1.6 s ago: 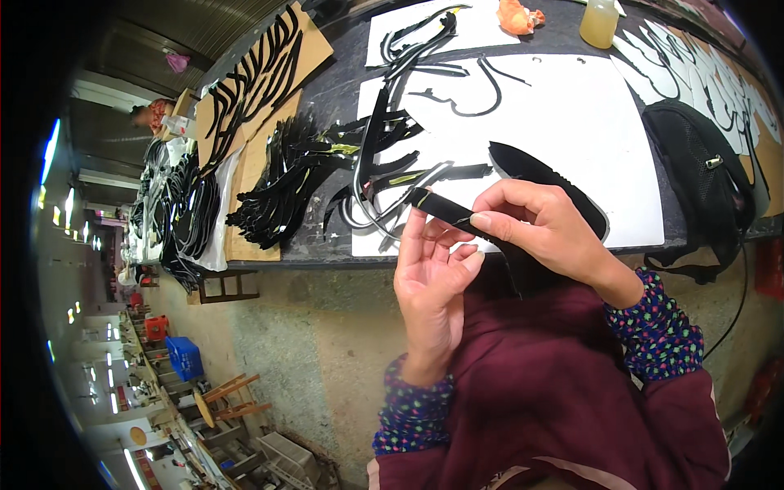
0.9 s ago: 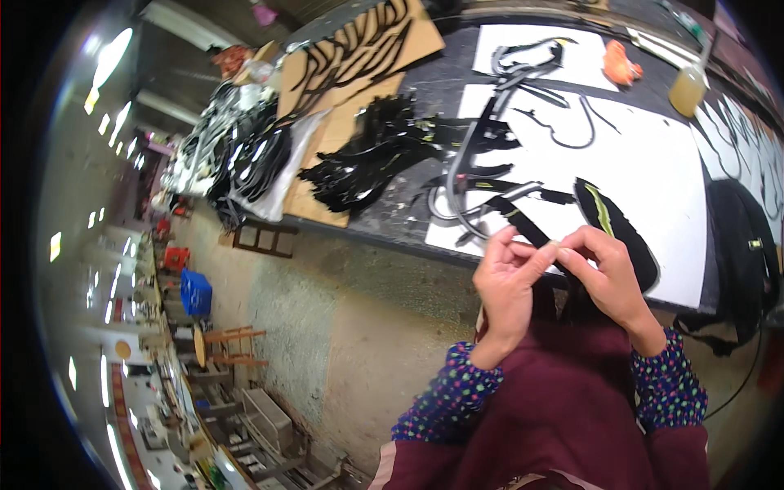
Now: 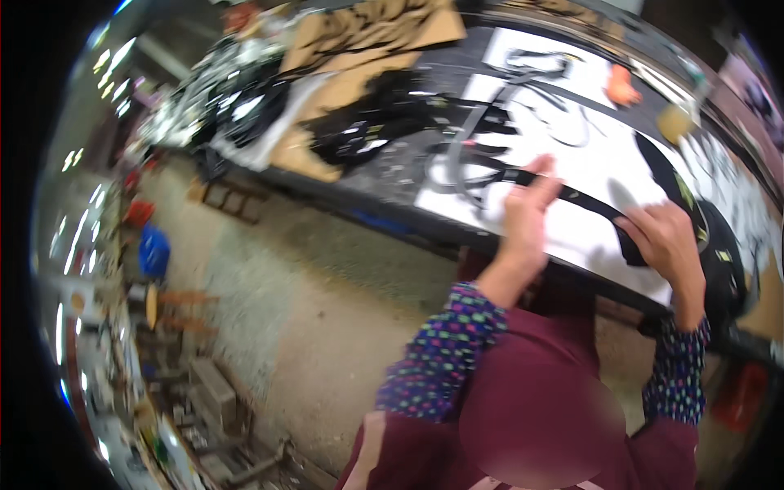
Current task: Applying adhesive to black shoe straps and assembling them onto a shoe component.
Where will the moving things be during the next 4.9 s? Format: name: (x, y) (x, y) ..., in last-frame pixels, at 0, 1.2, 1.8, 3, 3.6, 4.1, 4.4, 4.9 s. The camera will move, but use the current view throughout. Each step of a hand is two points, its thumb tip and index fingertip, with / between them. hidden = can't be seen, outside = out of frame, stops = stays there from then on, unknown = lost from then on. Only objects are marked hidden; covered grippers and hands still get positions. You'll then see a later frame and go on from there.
black shoe upper with attached strap: (676, 220) (666, 224) (663, 275) (212, 151) (262, 110) (264, 104) hidden hidden
black shoe upper with white backing: (557, 149) (557, 149) (557, 149) (557, 149) (557, 149) (557, 149) (557, 149) (582, 173)
left hand: (553, 177)/(550, 164) (556, 180)/(549, 175) (578, 196)/(575, 190) (172, 161)/(191, 140) (234, 111)/(232, 109) (234, 122)/(210, 119) (321, 98)/(321, 79) (515, 190)/(524, 170)
right hand: (623, 225)/(632, 222) (573, 178)/(569, 143) (680, 238)/(688, 227) (444, 231)/(441, 237) (500, 257)/(490, 245) (487, 246)/(476, 234) (488, 237)/(476, 225) (594, 189)/(593, 153)

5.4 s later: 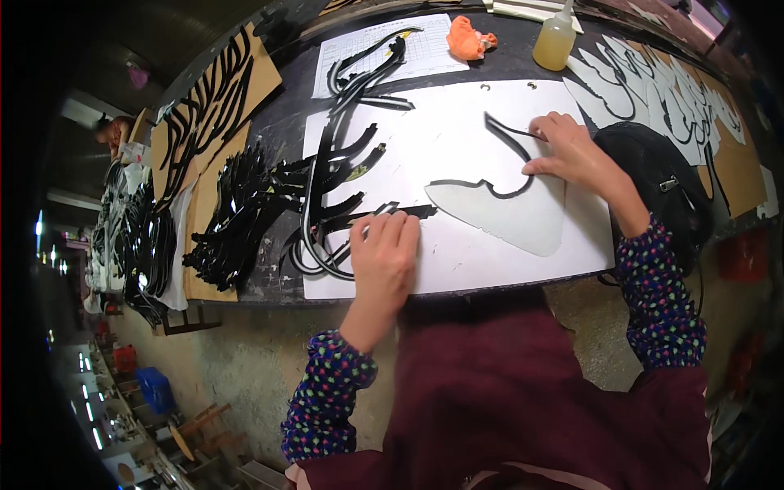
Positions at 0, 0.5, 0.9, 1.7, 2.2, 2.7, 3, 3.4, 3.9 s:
black shoe upper with white backing: (521, 220) (574, 111) (535, 145) (558, 156) (535, 169) (528, 168) stops
curved black shoe strap: (309, 208) (309, 208) (308, 184) (409, 252) (416, 256) stops
left hand: (406, 238)/(414, 219) (374, 230)/(358, 209) (321, 182)/(309, 171) (441, 246)/(448, 235) (435, 263)/(454, 248) stops
right hand: (529, 165)/(539, 133) (556, 144)/(553, 110) (512, 176)/(503, 171) (545, 200)/(542, 188) (506, 250)/(512, 245) (499, 245)/(509, 243) stops

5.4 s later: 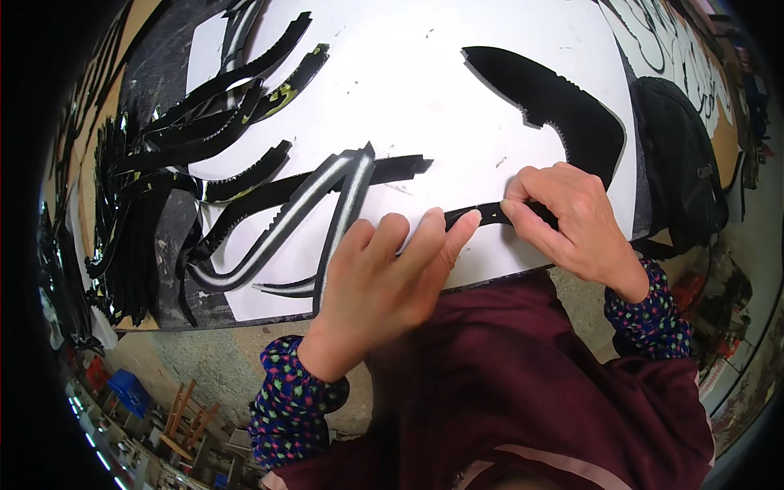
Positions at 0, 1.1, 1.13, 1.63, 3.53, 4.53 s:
black shoe upper with white backing: (581, 118) (584, 129) (585, 129) (588, 126) hidden (73, 256)
left hand: (419, 251)/(466, 217) (407, 244)/(454, 219) stops
right hand: (514, 209)/(523, 206) (504, 200)/(517, 194) (504, 200)/(517, 193) (521, 178)/(517, 157) unknown

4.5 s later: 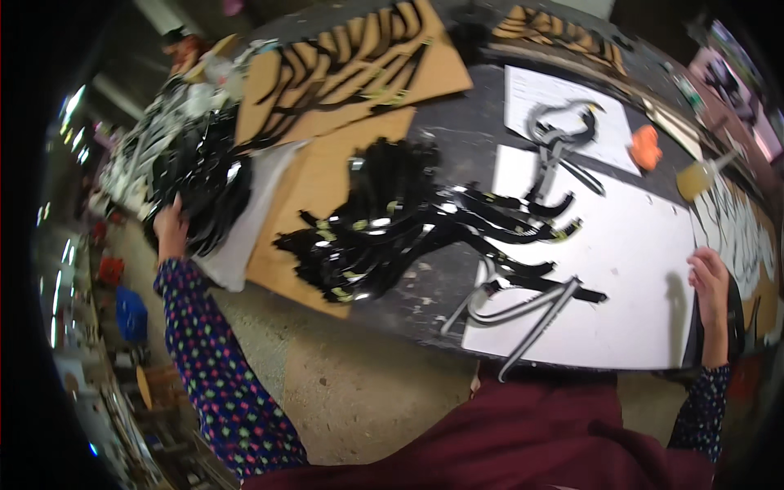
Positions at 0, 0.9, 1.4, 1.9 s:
curved strap with grey backing: (508, 314) (549, 287) (547, 248) (551, 256)
glossy black shoe strap: (533, 282) (547, 273) (558, 258) (568, 264)
white-backed shoe upper piece: hidden (717, 235) (698, 215) (703, 215)
left hand: (173, 213)/(166, 193) (534, 329)/(555, 306) (518, 284)/(539, 266) (564, 313)/(582, 298)
right hand: (694, 258)/(693, 253) (597, 287)/(602, 273) (689, 219)/(699, 212) (690, 224)/(699, 212)

